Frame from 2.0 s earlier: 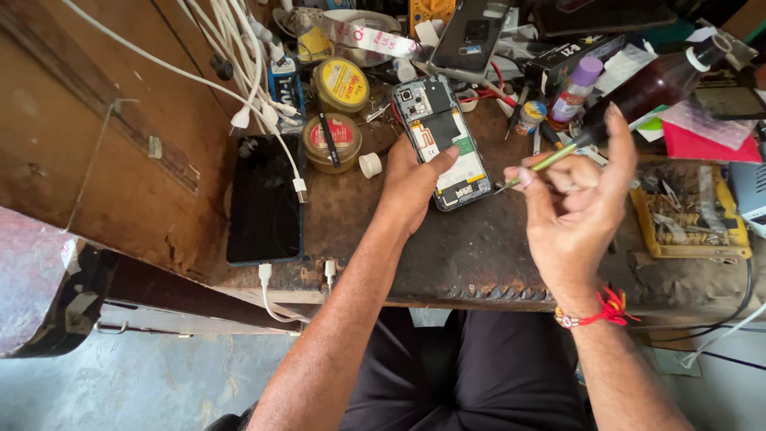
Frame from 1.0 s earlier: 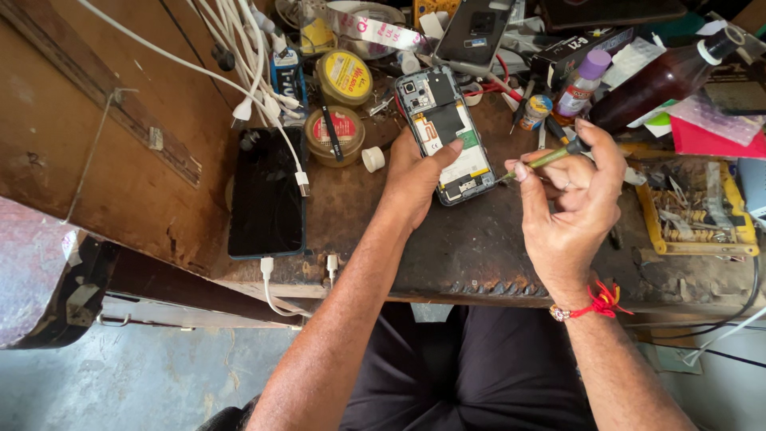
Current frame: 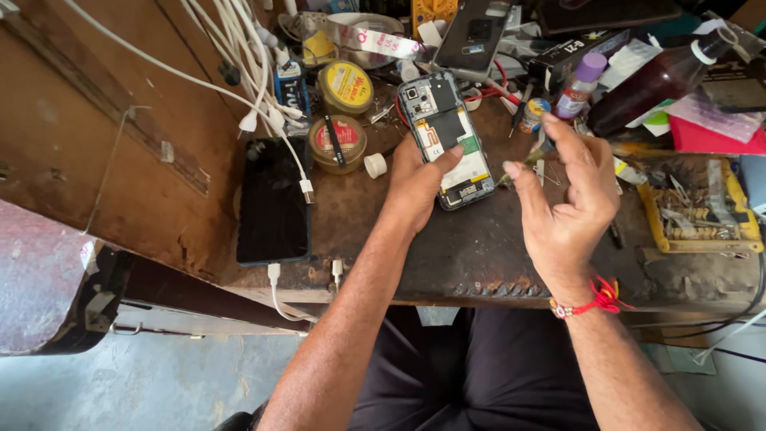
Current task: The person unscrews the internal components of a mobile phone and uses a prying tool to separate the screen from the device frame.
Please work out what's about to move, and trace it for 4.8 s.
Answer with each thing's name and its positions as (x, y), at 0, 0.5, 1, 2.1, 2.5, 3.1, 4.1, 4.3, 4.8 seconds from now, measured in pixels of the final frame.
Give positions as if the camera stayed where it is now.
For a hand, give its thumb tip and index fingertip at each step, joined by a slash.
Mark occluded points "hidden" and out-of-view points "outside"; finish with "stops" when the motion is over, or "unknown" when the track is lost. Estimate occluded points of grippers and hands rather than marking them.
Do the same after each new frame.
green precision screwdriver with black cap: (529, 162) (532, 171) (521, 178) (542, 170) (521, 178) (495, 186) (522, 183) (557, 170) (561, 163)
right hand: (515, 163)/(551, 120) (538, 170)/(567, 143) (521, 179)/(551, 153) (550, 167)/(581, 136) (525, 176)/(556, 148) (494, 188)/(521, 160) (527, 177)/(560, 155) (566, 162)/(606, 136) (541, 164)/(546, 157)

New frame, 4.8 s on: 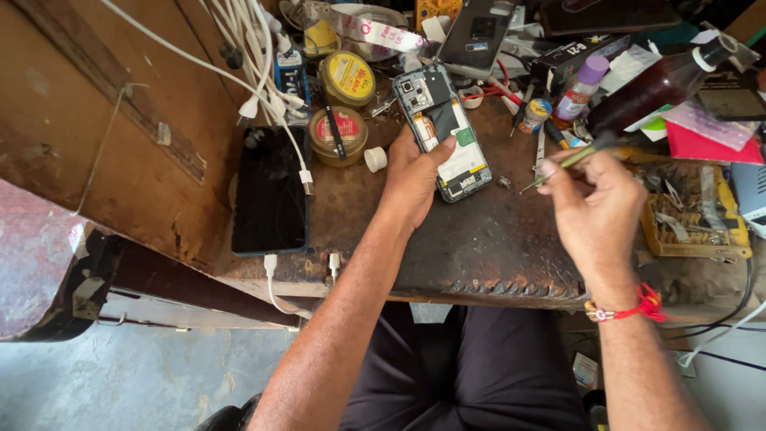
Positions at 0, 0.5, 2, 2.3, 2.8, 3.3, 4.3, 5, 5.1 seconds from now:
green precision screwdriver with black cap: (567, 163) (573, 153) (499, 168) (559, 159) (561, 157) (569, 157) (546, 159) (530, 156) (530, 155)
right hand: (548, 163)/(552, 156) (557, 152)/(562, 146) (478, 174)/(532, 141) (538, 158)/(597, 122) (550, 154)/(564, 146) (561, 149)/(576, 148) (534, 154)/(587, 133) (520, 155)/(555, 127) (525, 157)/(565, 107)

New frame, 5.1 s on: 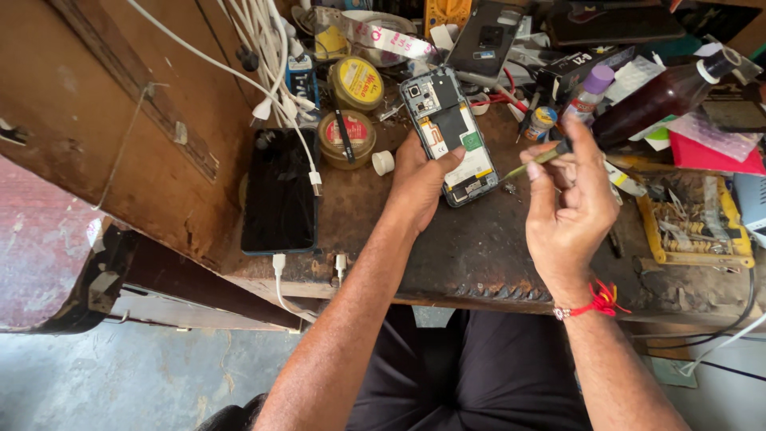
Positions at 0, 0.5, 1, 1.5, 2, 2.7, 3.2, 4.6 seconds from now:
opened blue smartphone with exposed internals: (449, 136) (450, 136) (558, 159) (560, 149) (536, 131) (455, 121) stops
green precision screwdriver with black cap: (537, 160) (574, 163) (618, 172) (622, 171) (615, 173) (549, 185) (531, 184) (553, 179)
left hand: (462, 154)/(452, 123) (464, 154)/(457, 121) (495, 177)/(541, 150) (493, 166)/(542, 140) (498, 160)/(512, 131) (470, 148)/(463, 124) stops
right hand: (532, 162)/(572, 114) (579, 166)/(630, 133) (613, 171)/(672, 153) (614, 170)/(674, 153) (606, 172)/(667, 153) (524, 179)/(536, 178) (513, 182)/(529, 183) (532, 178)/(543, 177)

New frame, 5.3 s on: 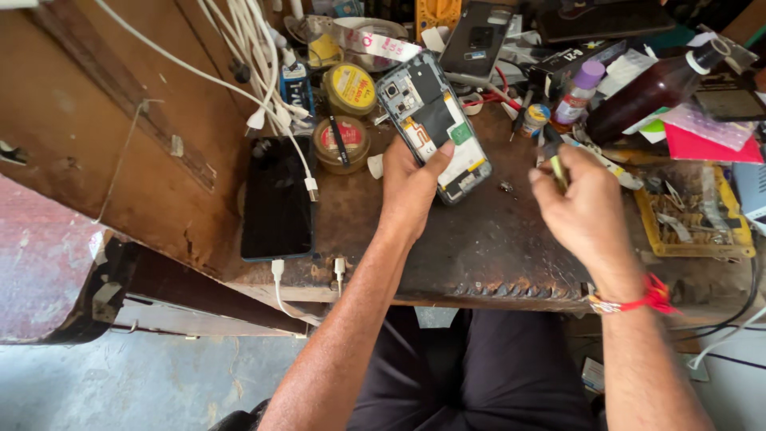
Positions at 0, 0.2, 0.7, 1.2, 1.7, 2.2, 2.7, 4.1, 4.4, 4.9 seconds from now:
opened blue smartphone with exposed internals: (433, 128) (440, 137) (445, 142) (446, 145) (444, 144) stops
green precision screwdriver with black cap: (557, 168) (584, 150) (560, 170) (538, 182) (527, 183) (528, 182) (521, 181) (506, 176) stops
left hand: (450, 146)/(444, 124) (453, 153)/(452, 122) (457, 158)/(458, 131) (454, 159)/(455, 137) (453, 158)/(452, 135) (452, 157)/(451, 134) (452, 157)/(451, 132) stops
right hand: (538, 175)/(545, 172) (569, 157)/(564, 129) (553, 162)/(591, 139) (530, 181)/(572, 159) (513, 180)/(554, 154) (527, 180)/(566, 152) (513, 176)/(548, 145) (501, 166)/(514, 136) (499, 169)/(524, 134) (516, 173)/(538, 126)

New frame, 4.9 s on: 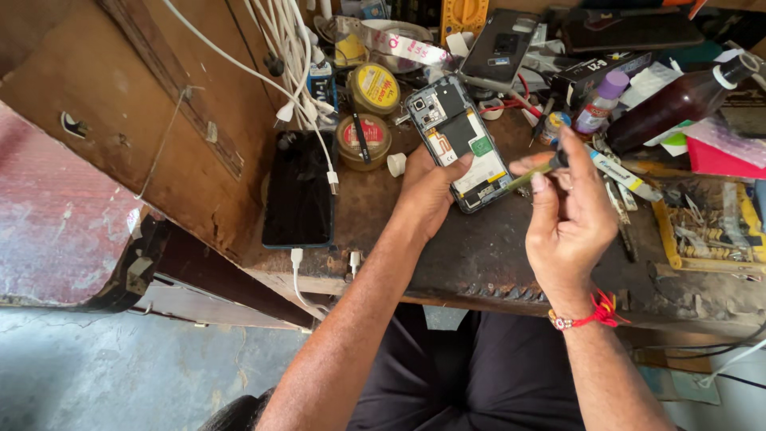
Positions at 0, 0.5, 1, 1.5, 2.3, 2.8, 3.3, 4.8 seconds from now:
opened blue smartphone with exposed internals: (460, 144) (459, 142) (462, 137) (530, 128) (562, 132) (576, 152) (467, 134) (459, 137)
green precision screwdriver with black cap: (530, 176) (596, 174) (635, 181) (667, 181) (711, 174) (685, 183) (650, 189) hidden
left hand: (469, 160)/(467, 133) (472, 158)/(470, 129) (476, 156)/(474, 131) (497, 166)/(503, 139) (503, 159)/(537, 120) (509, 172)/(554, 142) (478, 143)/(478, 116) (438, 118)/(476, 113)
right hand: (537, 174)/(563, 128) (588, 181)/(650, 148) (584, 174)/(658, 153) (589, 176)/(655, 158) (598, 176)/(661, 158) (598, 186)/(661, 166) (589, 177)/(654, 155) (500, 194)/(506, 189)

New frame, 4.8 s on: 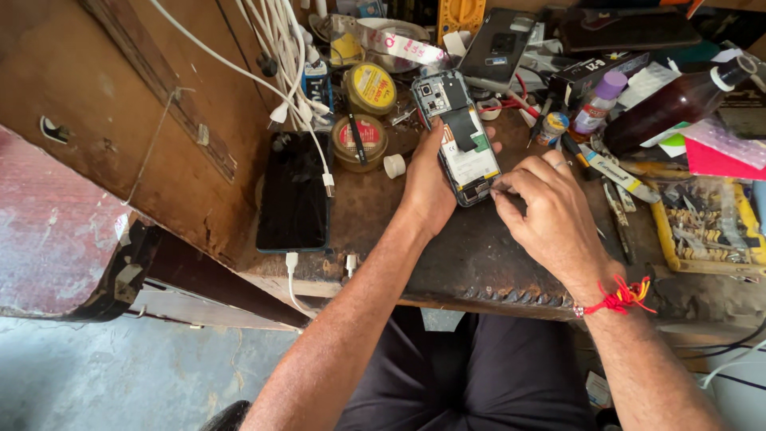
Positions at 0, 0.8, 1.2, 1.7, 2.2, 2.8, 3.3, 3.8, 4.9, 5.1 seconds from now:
opened blue smartphone with exposed internals: (457, 138) (457, 141) (460, 140) (460, 140) (469, 137) (474, 137) (473, 138) (468, 134) (552, 140) (554, 142)
left hand: (435, 119)/(474, 113) (438, 124)/(468, 117) (441, 123)/(468, 116) (437, 118)/(470, 114) (426, 109)/(489, 101) (436, 111)/(494, 104) (442, 109)/(484, 108) (456, 111)/(460, 112) (494, 152)/(521, 64) (508, 143)/(515, 61)
right hand: (498, 196)/(504, 190) (498, 194)/(505, 190) (527, 180)/(535, 178) (540, 188)/(537, 183) (530, 174)/(546, 176) (520, 159)/(526, 151) (516, 161)/(520, 145) (514, 179)/(514, 161) (559, 141)/(560, 114) (569, 144)/(575, 120)

